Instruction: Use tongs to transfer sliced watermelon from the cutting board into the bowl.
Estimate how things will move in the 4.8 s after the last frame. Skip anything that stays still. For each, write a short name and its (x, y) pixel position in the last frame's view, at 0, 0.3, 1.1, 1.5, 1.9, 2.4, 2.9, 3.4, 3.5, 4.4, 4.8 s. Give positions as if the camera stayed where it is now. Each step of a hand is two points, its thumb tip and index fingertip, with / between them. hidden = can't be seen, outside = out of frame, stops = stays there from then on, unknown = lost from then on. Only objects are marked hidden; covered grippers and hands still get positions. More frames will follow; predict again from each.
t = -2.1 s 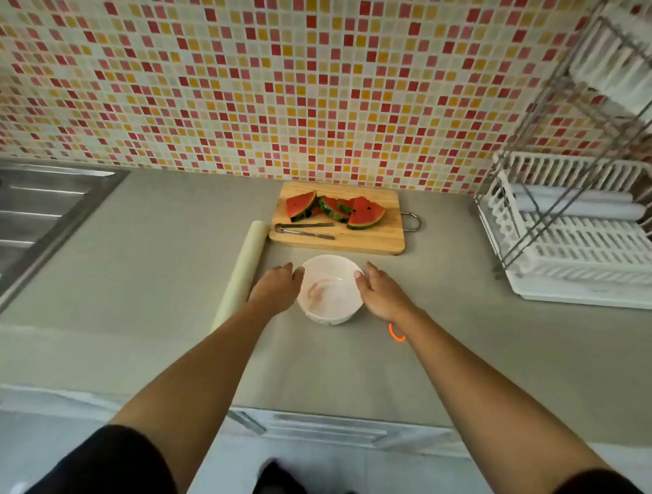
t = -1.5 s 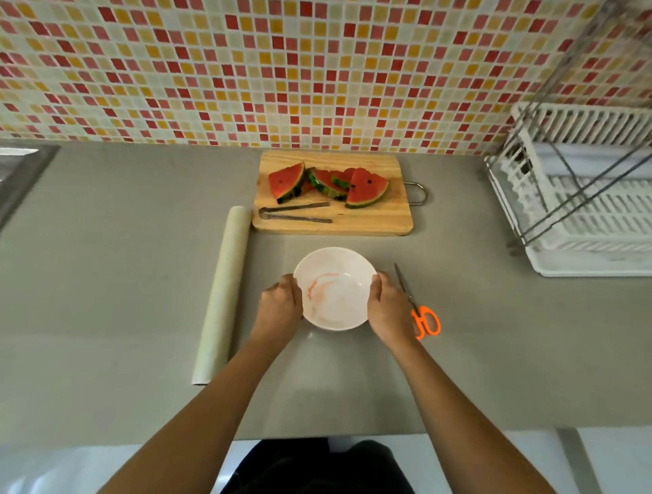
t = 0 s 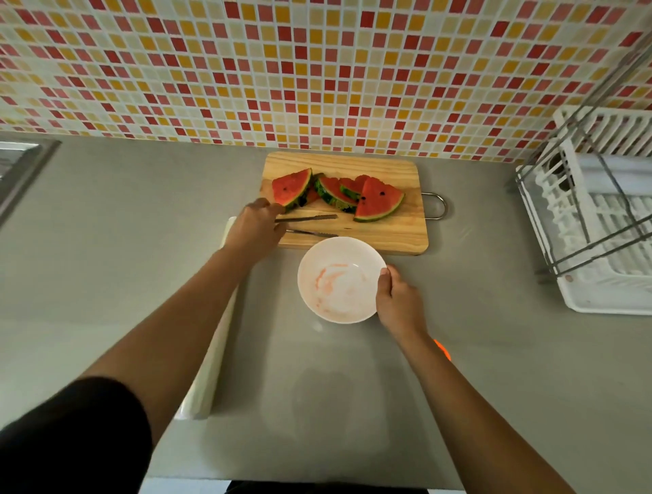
metal tongs: (304, 225) (308, 224) (336, 220) (336, 216) (293, 245) (307, 262) (302, 213) (319, 209) (318, 207) (311, 278) (333, 286)
large watermelon slice: (378, 201) (378, 201) (378, 201) (376, 201) (338, 252) (343, 274) (341, 285) stops
large watermelon slice: (334, 194) (334, 194) (334, 194) (334, 194) (334, 194) (334, 194) (334, 194) (336, 192) (335, 195) (346, 260) (344, 267)
left hand: (286, 223)/(284, 211) (291, 228)/(289, 216) (325, 221)/(318, 231) (323, 214)/(313, 229) (275, 230)/(274, 241) (295, 244)/(272, 249) (290, 207)/(283, 229) (308, 212)/(310, 228) (304, 209)/(307, 223) (289, 282)/(297, 300) (318, 284)/(307, 306)
right hand: (385, 270)/(379, 264) (385, 269)/(378, 265) (385, 267)/(379, 264) (385, 267)/(378, 265) (386, 261)/(375, 278) (387, 260)/(377, 271) (386, 261)/(375, 267) (386, 260)/(377, 263) (385, 260)/(377, 263) (389, 260)/(375, 268) (387, 259)/(374, 268)

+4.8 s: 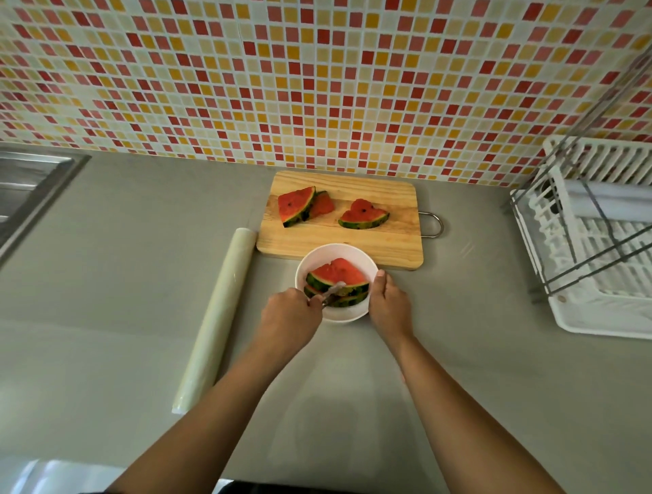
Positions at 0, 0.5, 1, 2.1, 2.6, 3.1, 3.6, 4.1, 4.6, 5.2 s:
metal tongs: (328, 294) (270, 229) (279, 221) (290, 264) (282, 263) (328, 224) (311, 208) (300, 225) (305, 216) (293, 282)
triangular watermelon slice: (296, 205) (296, 205) (297, 198) (338, 267) (331, 272) stops
notched watermelon slice: (363, 215) (363, 215) (363, 215) (363, 215) (363, 215) (363, 215) (342, 195) (330, 200) (335, 202) (338, 266)
left hand: (314, 292)/(303, 313) (264, 240)/(253, 235) (262, 245)/(259, 237) (267, 261)/(278, 251) (258, 259)/(266, 244) (317, 227)/(317, 230) (300, 208)/(294, 199) (289, 230)/(286, 243) (292, 225)/(294, 232) (276, 284)/(280, 299)

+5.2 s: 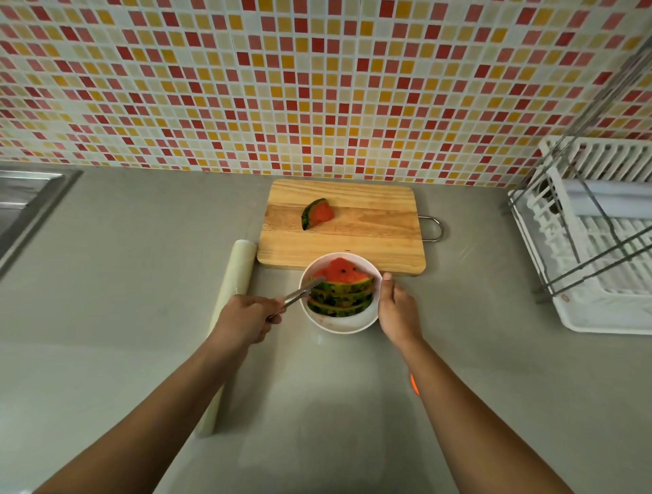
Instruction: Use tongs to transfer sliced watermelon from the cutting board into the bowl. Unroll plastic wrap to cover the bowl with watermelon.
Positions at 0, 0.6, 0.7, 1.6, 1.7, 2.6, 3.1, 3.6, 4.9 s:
metal tongs: (297, 294) (288, 250) (282, 234) (291, 239) (290, 243) (275, 240) (297, 304) (298, 225) (284, 218)
small watermelon slice: (317, 213) (317, 213) (317, 213) (311, 214) (311, 214) (328, 232) (343, 313) (342, 355) (342, 355)
left hand: (279, 298)/(284, 313) (267, 250)/(263, 271) (273, 237)/(271, 251) (277, 243)/(280, 259) (274, 246)/(269, 266) (256, 252)/(255, 271) (284, 305)/(287, 303) (290, 224)/(285, 243) (307, 271)/(317, 288)

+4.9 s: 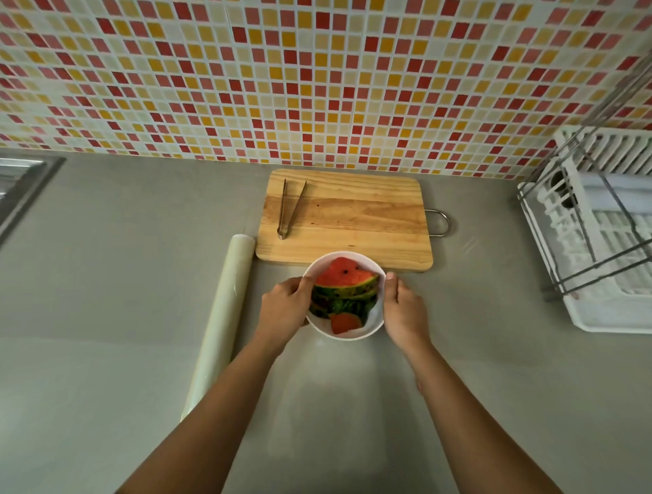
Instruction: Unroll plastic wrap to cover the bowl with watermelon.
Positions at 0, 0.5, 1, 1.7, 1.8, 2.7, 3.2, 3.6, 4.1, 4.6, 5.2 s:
white bowl: (344, 296) (342, 337) stops
roll of plastic wrap: (221, 324) (221, 324) (202, 355) (178, 376) (203, 366) hidden hidden hidden hidden hidden hidden
left hand: (310, 270)/(321, 288) (297, 305)/(305, 330) (223, 306)/(227, 323) (218, 294)/(233, 300) (230, 272)/(243, 273) (406, 268)/(393, 228) (348, 249)/(355, 223) (353, 267)/(333, 214) (341, 265)/(326, 203) (348, 247)/(342, 205) (364, 228)/(346, 177)
right hand: (391, 273)/(378, 289) (391, 310)/(379, 325) (392, 310)/(382, 321) (396, 303)/(390, 299) (397, 294)/(391, 281) (462, 107)/(463, 99) (434, 75)/(419, 89) (443, 34)/(444, 35) (500, 32)/(468, 40) (434, 133)/(435, 138) (433, 143)/(447, 151)

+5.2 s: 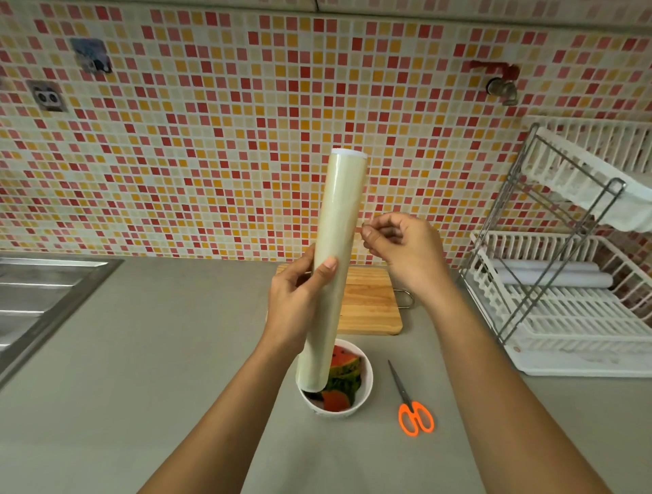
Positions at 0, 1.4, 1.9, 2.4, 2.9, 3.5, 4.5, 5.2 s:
left hand: (336, 257)/(329, 243) (326, 247)/(331, 236) (325, 252)/(329, 238) (328, 255)/(343, 252) (337, 260)/(341, 245) (333, 253)/(336, 238) (335, 263)/(330, 240) (332, 262)/(338, 244)
right hand: (360, 226)/(363, 226) (344, 244)/(339, 218) (352, 243)/(353, 235) (354, 248)/(355, 242) (349, 247)/(348, 240) (355, 238)/(344, 234) (361, 247)/(354, 256) (356, 234)/(341, 237)

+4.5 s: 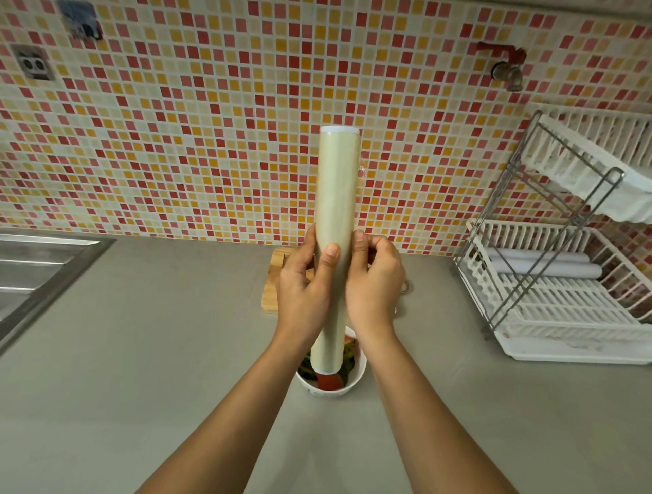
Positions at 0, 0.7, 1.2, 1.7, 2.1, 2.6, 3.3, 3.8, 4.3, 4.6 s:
roll of plastic wrap: (334, 249) (335, 250) (330, 247) (331, 247) (331, 248) (332, 251) (328, 238) (329, 244) (319, 243) (318, 245)
left hand: (335, 243)/(330, 220) (332, 242)/(338, 225) (328, 240)/(333, 221) (326, 238)/(331, 220) (326, 237)/(330, 221) (329, 238)/(335, 220) (326, 234)/(327, 207) (322, 231)/(332, 217) (309, 227)/(319, 215) (308, 228)/(322, 221)
right hand: (361, 228)/(353, 238) (356, 215)/(341, 218) (352, 214)/(348, 215) (351, 217)/(349, 219) (350, 228)/(352, 220) (356, 225)/(347, 233) (345, 238)/(345, 238) (338, 243)/(342, 229) (332, 247)/(334, 228) (341, 251)/(332, 234)

